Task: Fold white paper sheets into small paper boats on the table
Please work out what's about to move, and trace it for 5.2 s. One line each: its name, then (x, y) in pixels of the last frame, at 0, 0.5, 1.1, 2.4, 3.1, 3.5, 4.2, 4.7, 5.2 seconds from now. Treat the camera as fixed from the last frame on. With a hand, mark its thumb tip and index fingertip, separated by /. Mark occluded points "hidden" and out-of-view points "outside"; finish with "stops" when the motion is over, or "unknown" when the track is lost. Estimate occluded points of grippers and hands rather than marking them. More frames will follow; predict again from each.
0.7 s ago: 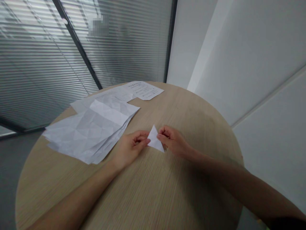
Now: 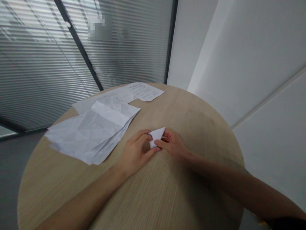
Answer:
small folded white paper boat: (157, 137) (154, 138) (152, 138) (154, 142) (155, 148) (156, 148) (154, 144) stops
left hand: (157, 147)/(153, 143) (155, 145)/(150, 138) (148, 144)/(151, 140) (149, 147)/(152, 149) (150, 149)/(154, 149) (151, 149)/(150, 151) (148, 143)/(148, 146) (152, 145)/(152, 147) (153, 145)/(152, 149)
right hand: (154, 142)/(155, 138) (153, 144)/(154, 135) (157, 142)/(154, 138) (160, 146)/(157, 147) (160, 147)/(157, 150) (158, 153)/(156, 148) (157, 149)/(150, 137) (156, 145)/(155, 145) (156, 143)/(157, 146)

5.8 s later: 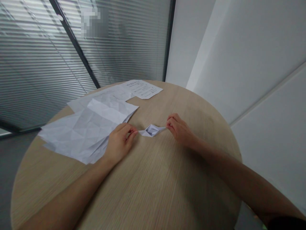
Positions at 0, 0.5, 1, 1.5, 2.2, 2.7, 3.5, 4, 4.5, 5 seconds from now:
small folded white paper boat: (152, 131) (153, 132) (153, 133) (182, 112) stops
creased white paper sheet: (99, 122) (99, 122) (99, 122) (100, 120) (100, 121) (128, 123) (152, 158) (156, 150) (154, 135) (155, 136)
left hand: (136, 131)/(135, 134) (138, 136)/(138, 139) (140, 137)/(140, 141) (108, 136)/(110, 129) (104, 127)/(100, 134) (137, 141)/(143, 141) (128, 161)/(140, 147) (121, 160)/(138, 146) (128, 144)/(126, 132) (135, 150)/(149, 150)
right hand: (167, 125)/(167, 128) (167, 131)/(168, 131) (165, 133)/(166, 135) (189, 114)/(190, 115) (182, 114)/(183, 111) (155, 141)/(146, 130) (177, 143)/(169, 146) (177, 148)/(175, 147) (172, 142)/(182, 148) (173, 144)/(163, 140)

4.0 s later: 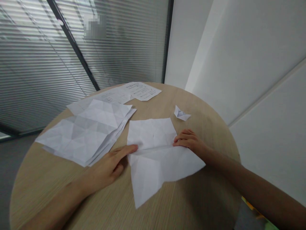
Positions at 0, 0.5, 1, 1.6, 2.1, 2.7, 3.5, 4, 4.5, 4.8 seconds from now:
creased white paper sheet: (155, 152) (153, 136) (154, 138) (154, 139) (155, 144) (156, 148) (153, 138) (153, 137) (152, 139) (152, 140)
left hand: (120, 162)/(137, 147) (127, 146)/(125, 134) (135, 152)/(148, 152) (157, 155)/(151, 132) (147, 155)/(152, 153) (143, 182)/(148, 147) (136, 151)/(143, 150) (137, 145)/(140, 128) (143, 151)/(145, 136) (144, 153)/(141, 134)
right hand: (176, 149)/(174, 148) (171, 143)/(181, 149) (172, 145)/(162, 142) (166, 159)/(159, 135) (166, 186)/(160, 149) (176, 179)/(158, 143) (177, 168)/(160, 144) (166, 142)/(166, 122) (152, 148)/(148, 132) (161, 146)/(157, 133)

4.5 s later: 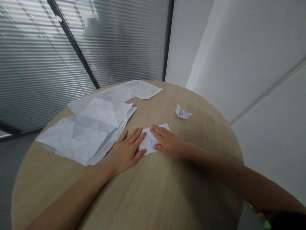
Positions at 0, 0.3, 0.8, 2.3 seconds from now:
left hand: (145, 150)/(146, 134) (145, 152)/(142, 132) (143, 145)/(134, 119) (140, 145)/(145, 143)
right hand: (154, 147)/(149, 131) (162, 145)/(158, 131) (163, 143)/(163, 119) (167, 142)/(166, 130)

